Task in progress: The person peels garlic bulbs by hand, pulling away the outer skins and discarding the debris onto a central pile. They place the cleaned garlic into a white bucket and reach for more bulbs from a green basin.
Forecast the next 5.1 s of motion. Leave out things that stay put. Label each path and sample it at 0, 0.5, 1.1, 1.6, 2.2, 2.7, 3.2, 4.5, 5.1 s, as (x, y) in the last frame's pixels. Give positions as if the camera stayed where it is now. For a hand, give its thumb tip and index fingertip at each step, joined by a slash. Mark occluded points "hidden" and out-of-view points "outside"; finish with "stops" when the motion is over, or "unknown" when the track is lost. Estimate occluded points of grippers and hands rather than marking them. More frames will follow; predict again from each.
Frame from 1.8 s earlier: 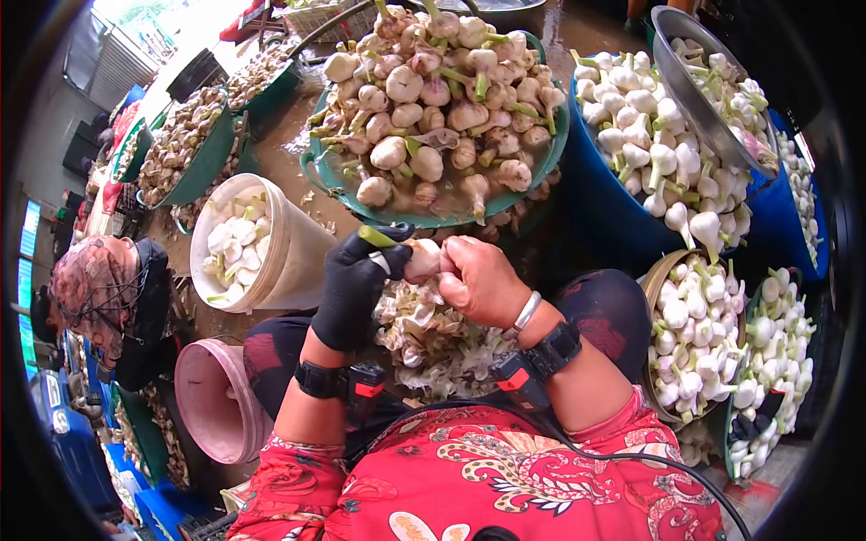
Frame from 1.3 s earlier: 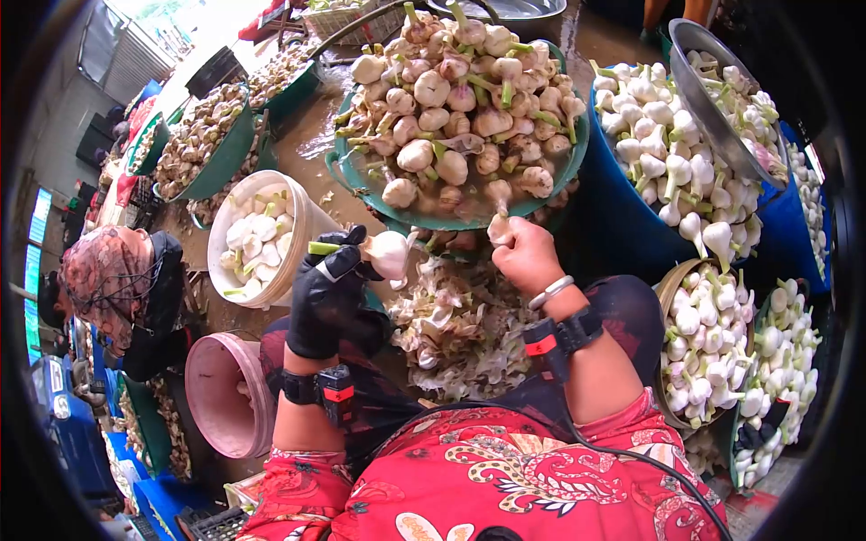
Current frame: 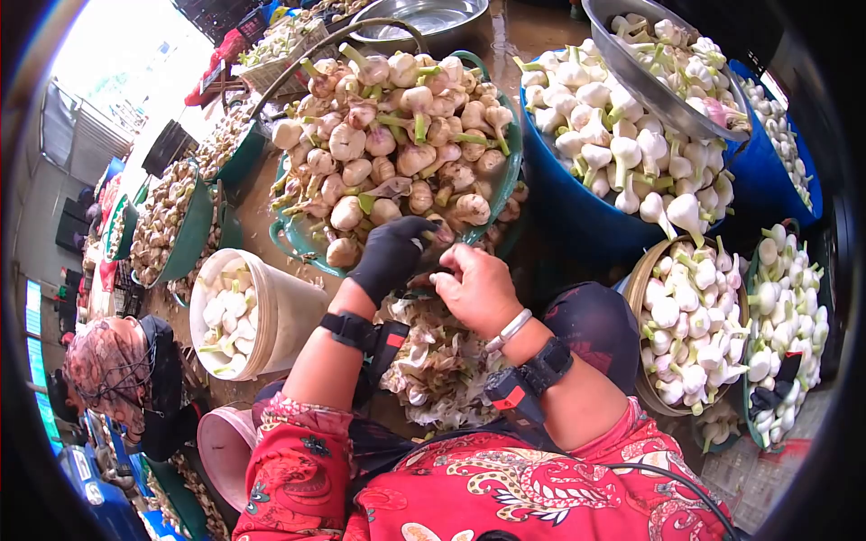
garlic bulb with pale stem: (440, 233) (397, 286) (404, 292) (402, 296) (397, 356) (393, 346) (370, 327) (353, 323) hidden
left hand: (431, 248)/(438, 227) (366, 280)/(378, 262) (371, 294)/(385, 290) (374, 303)/(381, 286) (381, 332)/(380, 312) (369, 344)/(375, 328) (348, 335)/(349, 312) (342, 349)/(341, 314) (342, 272)/(332, 243)
right hand: (437, 278)/(448, 260) (395, 311)/(389, 258) (408, 294)/(399, 272) (400, 308)/(396, 273) (391, 329)/(387, 355) (383, 307)/(374, 305) (387, 323)/(386, 304) (380, 330)/(390, 327) (416, 335)/(417, 331)

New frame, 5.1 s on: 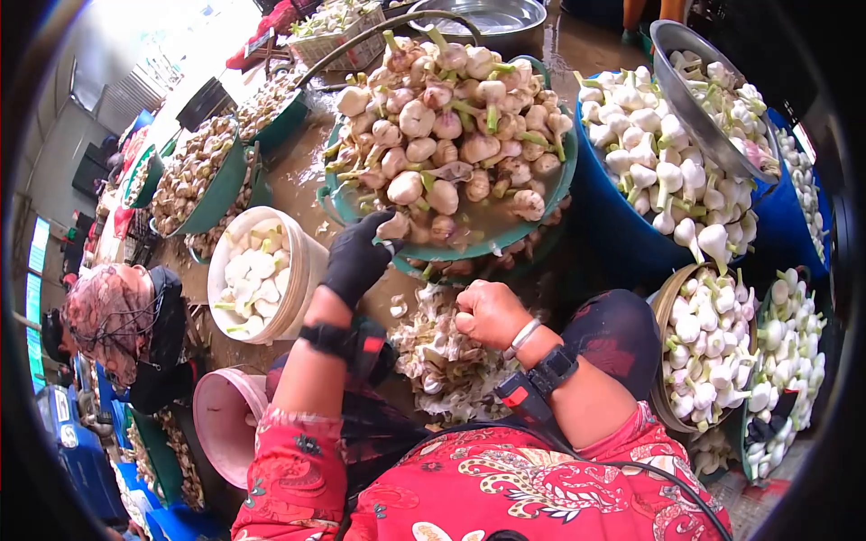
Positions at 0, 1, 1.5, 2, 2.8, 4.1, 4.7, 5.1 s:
round tan garlic bulb: (394, 226) (452, 288) (450, 296) (449, 311) (398, 292) (313, 276) hidden hidden
left hand: (395, 243)/(390, 213) (425, 286)/(434, 277) (426, 300)/(435, 293) (417, 322)/(426, 304) (381, 301)/(387, 283) (292, 286)/(291, 267) (470, 249)/(486, 222) (475, 245)/(485, 225)
right hand: (463, 316)/(463, 312) (450, 301)/(447, 264) (463, 277)/(445, 272) (459, 283)/(434, 304) (447, 318)/(442, 290) (460, 342)/(463, 337) (481, 290)/(481, 285) (484, 276)/(484, 271)

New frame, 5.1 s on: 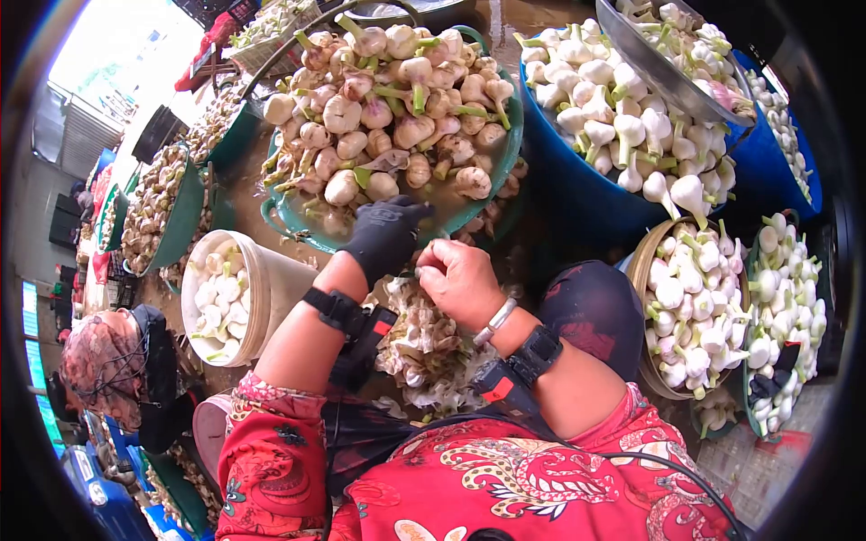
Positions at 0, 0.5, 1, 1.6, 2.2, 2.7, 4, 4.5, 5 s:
large purplish garlic bulb: hidden hidden (395, 220) (401, 275) (403, 287) (403, 300) (408, 341) (401, 327) (341, 301)
left hand: (419, 236)/(427, 213) (420, 244)/(425, 224) (392, 240)/(402, 217) (364, 268)/(374, 256) (373, 283)/(384, 279) (374, 301)/(386, 293) (388, 333)/(385, 309) (370, 329)/(376, 305) (332, 315)/(335, 297)
right hand: (426, 270)/(427, 265) (430, 251)/(432, 251) (429, 252)/(432, 244) (396, 298)/(393, 250) (406, 283)/(399, 256) (400, 293)/(391, 271) (401, 304)/(379, 338) (400, 300)/(381, 316) (442, 247)/(424, 233)

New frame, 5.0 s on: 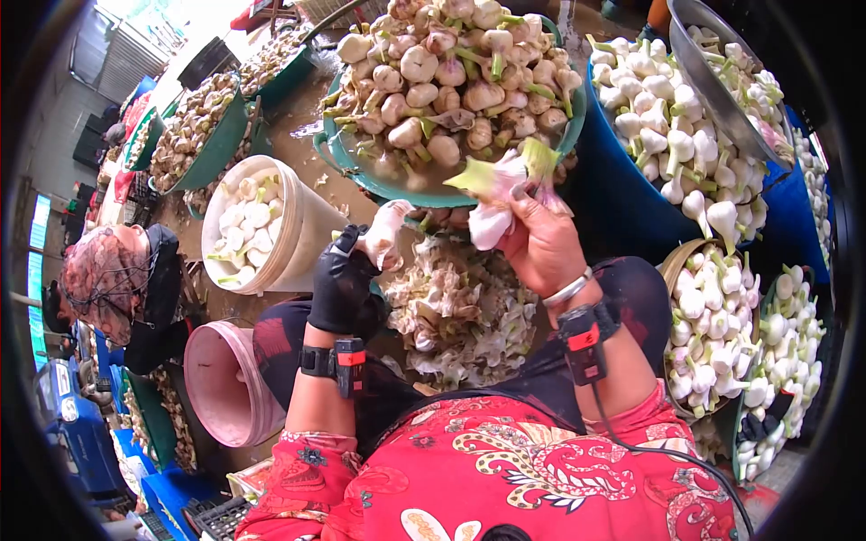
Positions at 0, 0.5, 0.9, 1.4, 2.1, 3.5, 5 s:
large purplish garlic bulb: (383, 237) (424, 257) (421, 244) hidden hidden hidden hidden
garlic bulb with green stem: hidden hidden hidden hidden (466, 215) (455, 247) (442, 257)
left hand: (370, 249)/(378, 231) (411, 258)/(415, 255) (401, 282)/(405, 257) (362, 186)/(359, 176) (450, 231)/(457, 213) (425, 240)/(435, 236) (419, 255)/(425, 246)
right hand: (508, 195)/(491, 179) (468, 224)/(461, 224) (452, 292)/(442, 281) (455, 242)/(452, 243) (466, 207)/(459, 181) (461, 233)/(444, 220) (447, 263)/(439, 224)

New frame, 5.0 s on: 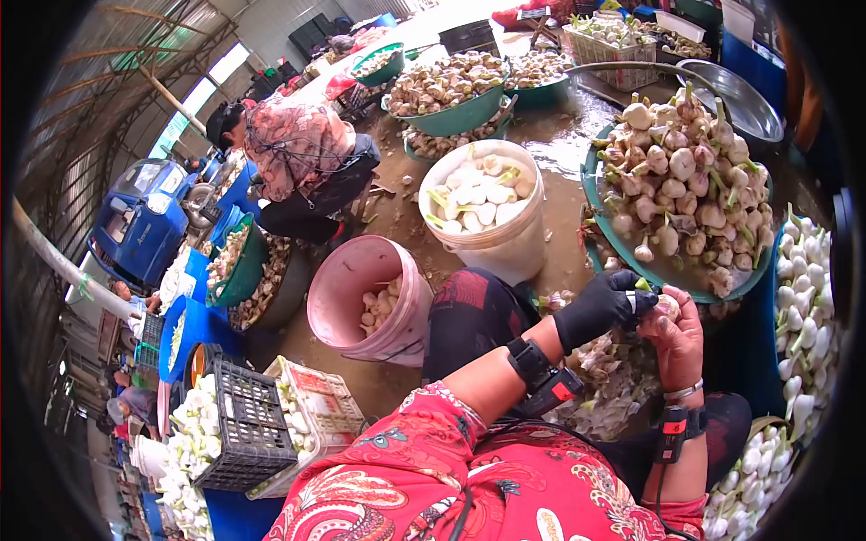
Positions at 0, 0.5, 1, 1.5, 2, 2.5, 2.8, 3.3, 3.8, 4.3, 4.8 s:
garlic bulb with green stem: (660, 310) (657, 309) (628, 360) (660, 308) (651, 316) (641, 281) (650, 300) (638, 251) (599, 240) hidden hidden
small garlic bulb with thin stem: (644, 252) (644, 252) (644, 252) (644, 252) (644, 252) (644, 252) (644, 252) (644, 252) (644, 252) (652, 272) (660, 297)
left hand: (652, 299)/(654, 296) (651, 298)/(652, 298) (638, 318)/(655, 296) (643, 307)/(646, 291) (636, 304)/(646, 280) (630, 271)/(638, 266) (638, 292)/(645, 280) (629, 263)/(638, 248) (582, 228)/(586, 226) (654, 265)/(660, 254) (647, 278)/(656, 275)
right hand: (664, 315)/(666, 288) (666, 308)/(664, 283) (649, 336)/(617, 345) (650, 324)/(670, 284) (672, 304)/(655, 300) (634, 356)/(628, 340) (657, 314)/(663, 294) (670, 317)/(673, 320) (649, 311)/(650, 318) (660, 310)/(659, 309) (676, 293)/(678, 285)

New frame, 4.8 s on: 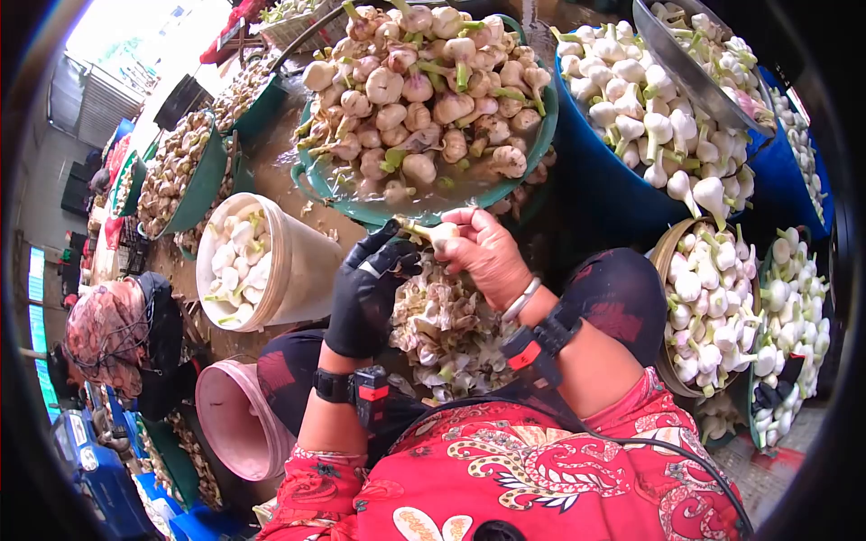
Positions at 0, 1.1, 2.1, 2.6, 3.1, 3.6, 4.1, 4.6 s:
small garlic bulb with thin stem: (442, 238) (434, 257) (444, 303) (421, 265) (429, 269) (413, 263) (432, 277) (195, 321)
left hand: (395, 253)/(407, 237) (409, 249)/(421, 248) (428, 277)/(434, 265) (403, 261)/(412, 248) (409, 267)/(414, 251) (385, 264)/(394, 247) (417, 275)/(421, 257) (190, 331)/(189, 324)
right hand: (442, 239)/(443, 223) (433, 274)/(433, 239) (438, 280)/(435, 300) (436, 284)/(437, 280) (443, 271)/(438, 263) (448, 267)/(448, 262) (445, 282)/(445, 278) (467, 263)/(469, 264)

